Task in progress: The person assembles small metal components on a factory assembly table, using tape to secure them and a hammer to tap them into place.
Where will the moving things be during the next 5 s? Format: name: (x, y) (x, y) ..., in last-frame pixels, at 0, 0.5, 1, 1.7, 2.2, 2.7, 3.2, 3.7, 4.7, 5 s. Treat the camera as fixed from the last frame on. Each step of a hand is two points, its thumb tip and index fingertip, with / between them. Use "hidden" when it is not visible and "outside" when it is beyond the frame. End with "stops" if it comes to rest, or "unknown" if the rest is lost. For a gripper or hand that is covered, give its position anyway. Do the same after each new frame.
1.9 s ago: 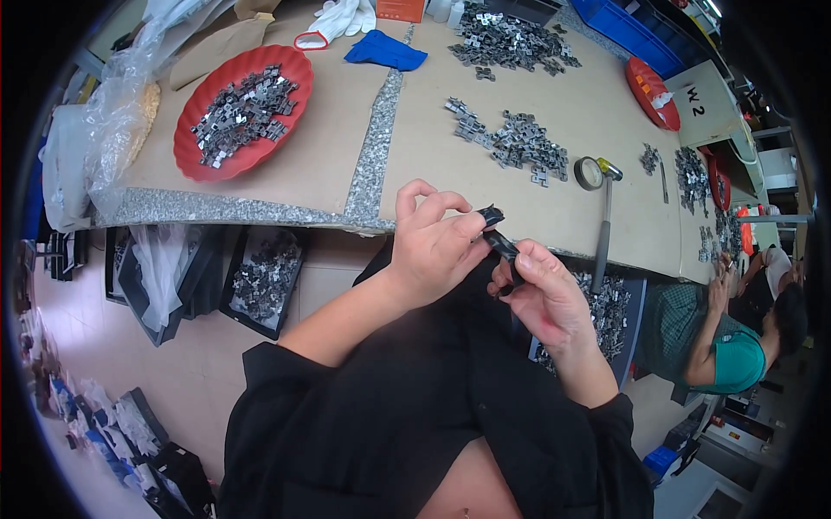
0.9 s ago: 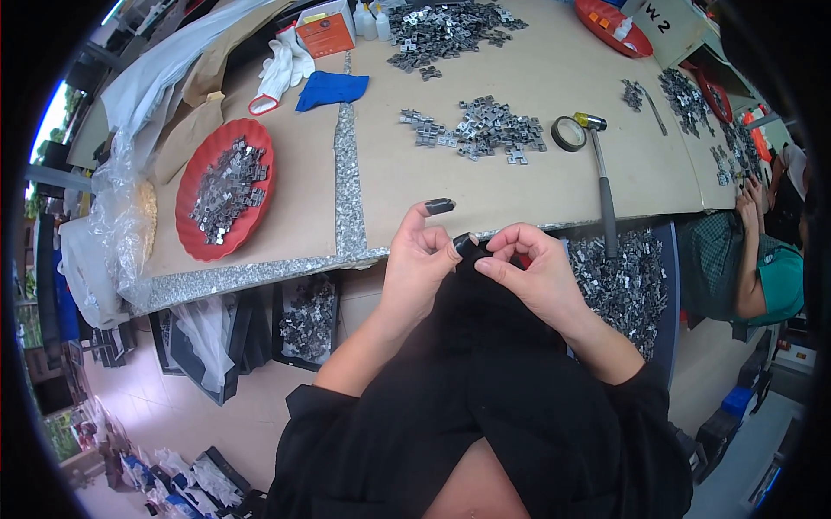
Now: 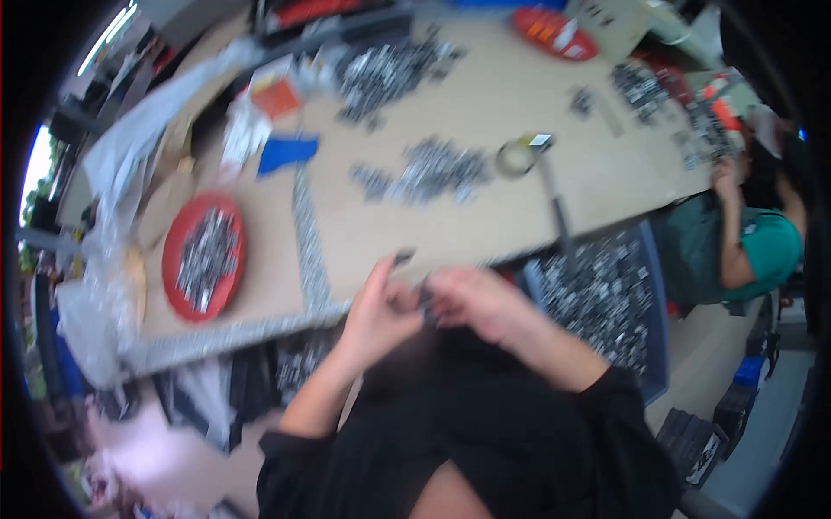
strip of black tape: (425, 300) (429, 298) (418, 279) (400, 270) (409, 281) (409, 280) (411, 325) (408, 285) (397, 287) (406, 288)
left hand: (424, 315)/(400, 258) (424, 329)/(411, 270) (412, 283)/(392, 241) (403, 260)/(394, 242) (411, 269)/(410, 252) (409, 273)/(416, 253) (418, 326)/(478, 296) (422, 279)/(356, 228) (385, 284)/(435, 237) (423, 299)/(443, 244)
right hand: (436, 279)/(435, 297) (442, 273)/(436, 277) (437, 281)/(433, 273) (436, 293)/(435, 280) (427, 277)/(423, 268) (423, 290)/(421, 282) (417, 292)/(425, 252) (414, 297)/(400, 264) (424, 306)/(408, 257) (417, 315)/(410, 299)

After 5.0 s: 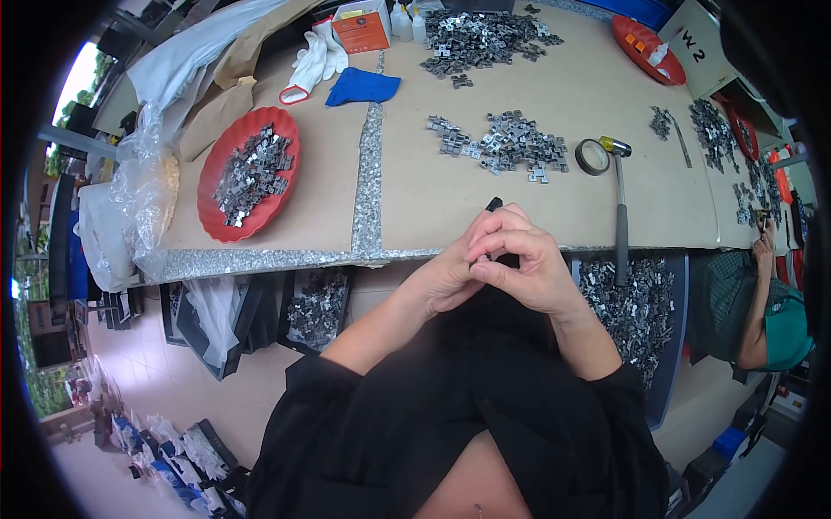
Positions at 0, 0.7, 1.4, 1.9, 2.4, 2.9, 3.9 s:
strip of black tape: (471, 249) (492, 256) (509, 269) (456, 222) (454, 234) hidden hidden
left hand: (490, 265)/(513, 215) (504, 255)/(425, 171) (512, 261)/(452, 200) (438, 210)/(509, 212) (459, 221)/(496, 200) (460, 226)/(498, 223) (382, 238)/(432, 203)
right hand: (477, 280)/(474, 262) (491, 269)/(494, 245) (502, 296)/(490, 254) (522, 222)/(508, 201) (468, 255)/(467, 227) (450, 275)/(449, 249) (524, 449)/(518, 459)

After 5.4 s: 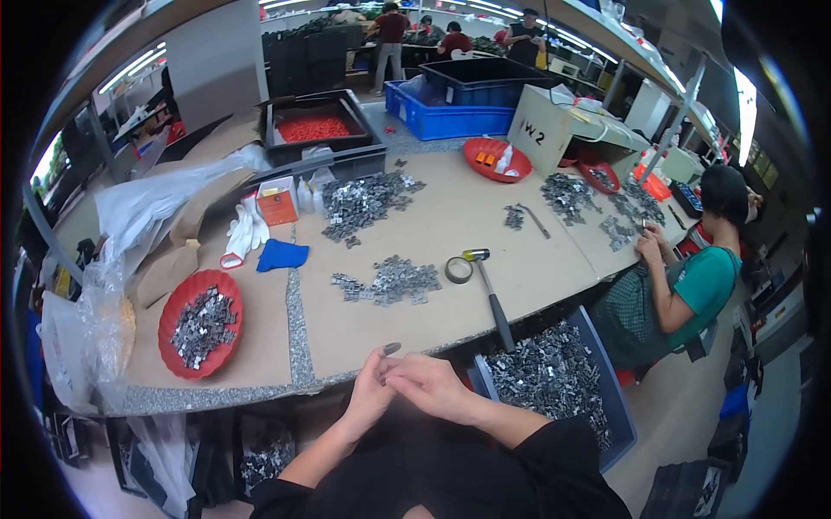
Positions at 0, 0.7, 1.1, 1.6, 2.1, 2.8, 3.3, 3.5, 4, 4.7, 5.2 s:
small metal hinge piece: hidden hidden hidden hidden (345, 314) (341, 314) (380, 322) (387, 324) (387, 327) (390, 336) (391, 335)
small metal hinge plate: hidden hidden (417, 295) (417, 295) (417, 295) (416, 297) (398, 312) (393, 318) (390, 321) stops
left hand: (408, 378)/(399, 347) (403, 365)/(374, 329) (372, 363)/(373, 358) (346, 297)/(350, 273) (315, 328)/(310, 306) (338, 325)/(343, 313) (373, 326)/(386, 321) (377, 327)/(390, 321) (381, 326)/(394, 325) (386, 343)/(384, 324) (388, 337)/(383, 322)
right hand: (396, 385)/(390, 379) (430, 342)/(408, 338) (424, 350)/(421, 341) (438, 300)/(438, 295) (438, 303)/(437, 298) (428, 310)/(427, 300) (416, 307)/(405, 311) (409, 315)/(400, 316) (403, 324)/(399, 323) (400, 326)/(400, 331) (397, 326)/(397, 331)

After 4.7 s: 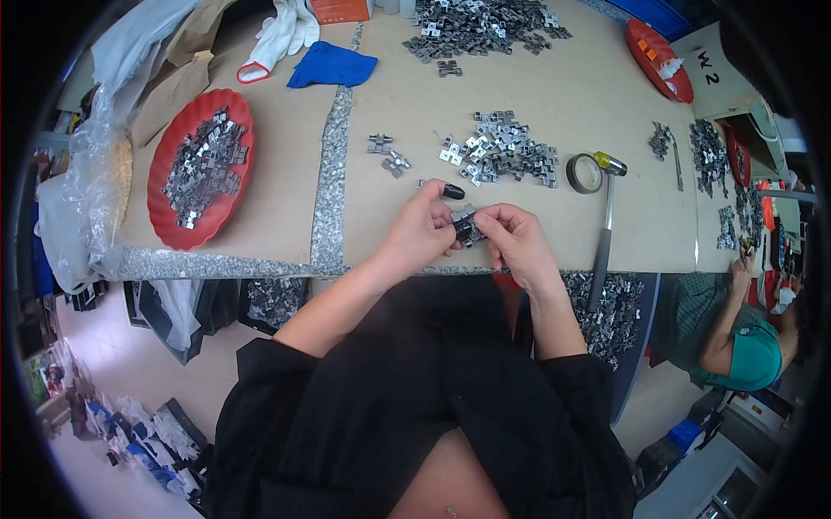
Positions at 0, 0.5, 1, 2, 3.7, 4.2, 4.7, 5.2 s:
yellow-tipped hammer: (608, 224) (608, 224) (608, 224) (619, 240) (623, 240) (616, 189) (619, 226) (619, 226)
roll of black tape: (584, 173) (584, 173) (584, 173) (584, 173) (584, 173) (584, 173) (520, 158) (354, 206)
small metal hinge piece: (462, 224) (463, 223) (474, 211) (478, 211) (480, 216) (478, 210) (369, 167) hidden
small metal hinge plate: (471, 222) (472, 221) (489, 204) (492, 209) (496, 211) (493, 208) (380, 155) hidden
left hand: (453, 231)/(460, 203) (460, 226)/(459, 201) (463, 235)/(463, 209) (465, 236)/(470, 203) (475, 238)/(471, 209) (474, 241)/(467, 205) (387, 203)/(363, 166) (365, 241)/(358, 199)
right hand: (482, 220)/(477, 221) (478, 217)/(474, 220) (503, 211)/(494, 217) (611, 277)/(605, 280) (600, 288)/(608, 281) (601, 209)/(618, 199) (535, 183)/(538, 174) (415, 219)/(407, 184)

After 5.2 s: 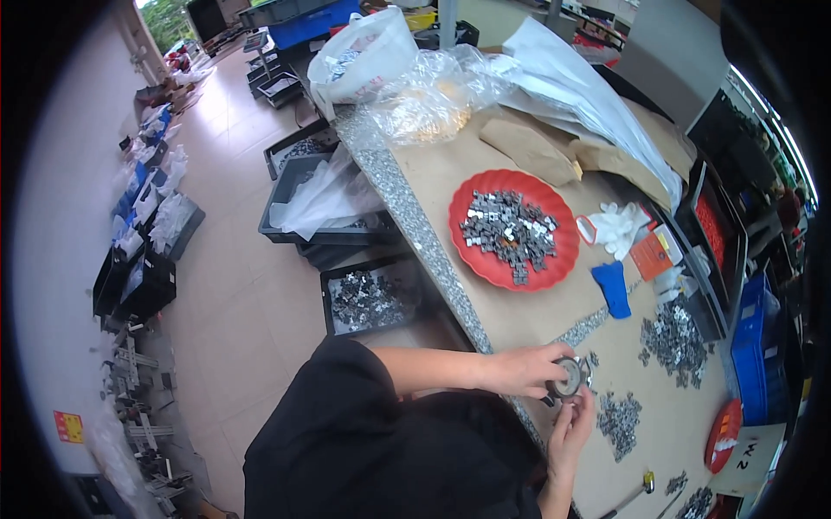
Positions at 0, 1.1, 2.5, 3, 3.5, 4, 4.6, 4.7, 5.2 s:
small metal hinge piece: hidden (531, 285) (587, 408) (583, 425) (577, 419) (588, 424) stops
small metal hinge plate: hidden hidden hidden hidden hidden (619, 425) (598, 442) (593, 443) (580, 440)
left hand: (540, 393)/(569, 375) (517, 295)/(533, 289) (587, 402)/(582, 412) (574, 424)/(568, 428) (569, 412)/(582, 410) (581, 421)/(592, 418) (576, 421)/(584, 426) (574, 423)/(582, 428) (569, 427)/(580, 432)
right hand: (568, 411)/(584, 392) (552, 424)/(562, 414) (581, 429)/(582, 422) (590, 433)/(587, 424) (610, 430)/(613, 425) (626, 429)/(628, 423) (604, 448)/(602, 443) (598, 450)/(594, 445) (584, 447)/(578, 445)

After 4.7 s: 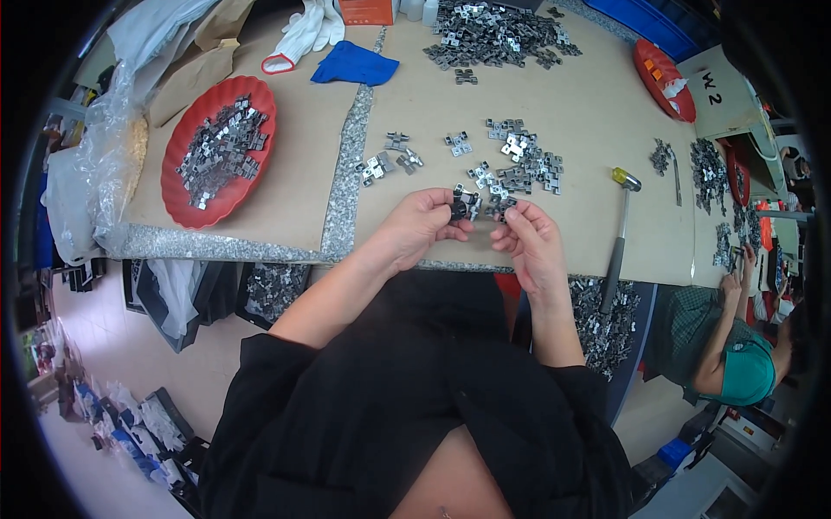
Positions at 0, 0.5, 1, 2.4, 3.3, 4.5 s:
yellow-tipped hammer: (621, 234) (621, 234) (621, 234) (621, 234) (621, 234) (542, 266)
small metal hinge plate: (501, 209) (485, 220) (483, 222) (478, 234) (495, 216) (497, 217)
left hand: (457, 211)/(473, 208) (458, 220)/(477, 212) (460, 225)/(474, 216) (460, 236)/(468, 245) (478, 237)/(468, 220) (481, 237)/(483, 196)
right hand: (514, 211)/(506, 210) (497, 222)/(491, 224) (494, 223)/(487, 227) (493, 223)/(485, 231) (509, 216)/(499, 219) (547, 317)/(552, 308)

